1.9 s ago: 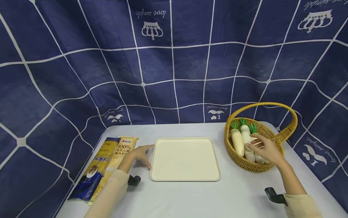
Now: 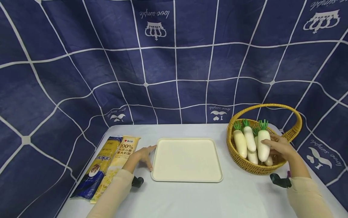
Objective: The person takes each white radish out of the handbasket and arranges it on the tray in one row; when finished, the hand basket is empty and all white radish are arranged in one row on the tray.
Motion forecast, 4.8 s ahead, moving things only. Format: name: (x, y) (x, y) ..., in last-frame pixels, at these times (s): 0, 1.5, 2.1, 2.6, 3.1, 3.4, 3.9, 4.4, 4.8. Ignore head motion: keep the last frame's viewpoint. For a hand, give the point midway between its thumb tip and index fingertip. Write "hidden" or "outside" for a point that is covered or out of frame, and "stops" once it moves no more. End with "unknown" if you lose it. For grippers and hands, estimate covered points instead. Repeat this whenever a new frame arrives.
white radish with green leaves: (264, 144) (253, 157) (244, 160) (234, 160) (220, 158) (213, 155) (201, 153) (190, 152) (182, 153)
right hand: (267, 140) (258, 151) (248, 154) (237, 153) (222, 150) (214, 148) (201, 146) (189, 146) (180, 147)

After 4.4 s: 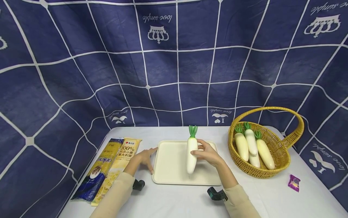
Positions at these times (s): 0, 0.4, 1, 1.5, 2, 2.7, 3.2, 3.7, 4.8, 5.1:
white radish with green leaves: (192, 154) (184, 155) (174, 159) (168, 161) stops
right hand: (191, 148) (182, 149) (172, 154) (166, 155) (166, 154) (165, 154) (168, 153) (178, 153) (226, 148) (240, 142)

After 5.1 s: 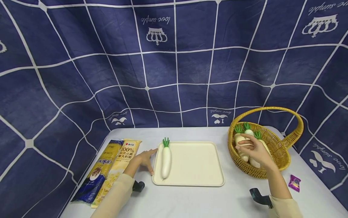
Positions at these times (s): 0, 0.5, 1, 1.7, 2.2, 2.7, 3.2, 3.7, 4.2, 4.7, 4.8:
right hand: (240, 142) (253, 136) (253, 138) (251, 141) (251, 139) (252, 138) (251, 137) (254, 137) (257, 135) unknown

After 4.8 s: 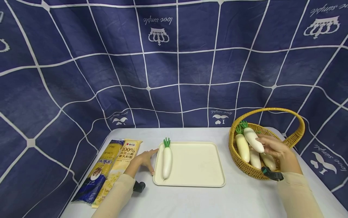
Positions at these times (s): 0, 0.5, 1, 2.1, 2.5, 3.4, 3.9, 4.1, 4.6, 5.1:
white radish with green leaves: (253, 139) (252, 139) (256, 142) (252, 157) (245, 161) (224, 161) (211, 157) (206, 156) (196, 155) (187, 158)
right hand: (258, 138) (258, 138) (262, 140) (257, 154) (251, 157) (227, 157) (213, 154) (208, 152) (197, 152) (188, 155)

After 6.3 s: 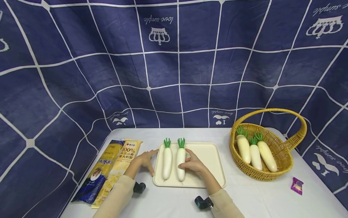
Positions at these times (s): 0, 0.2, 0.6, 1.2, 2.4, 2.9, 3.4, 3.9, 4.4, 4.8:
right hand: (181, 160) (181, 161) (180, 163) (178, 164) (178, 163) (178, 164) (180, 164) (185, 162) (202, 156) (222, 150)

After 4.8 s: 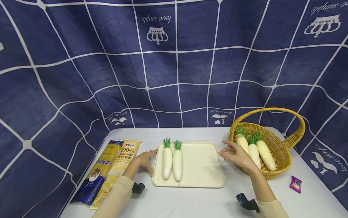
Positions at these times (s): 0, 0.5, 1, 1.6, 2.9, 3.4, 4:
right hand: (221, 149) (239, 142) (242, 138) (241, 136) (241, 141) (241, 141) (245, 140)

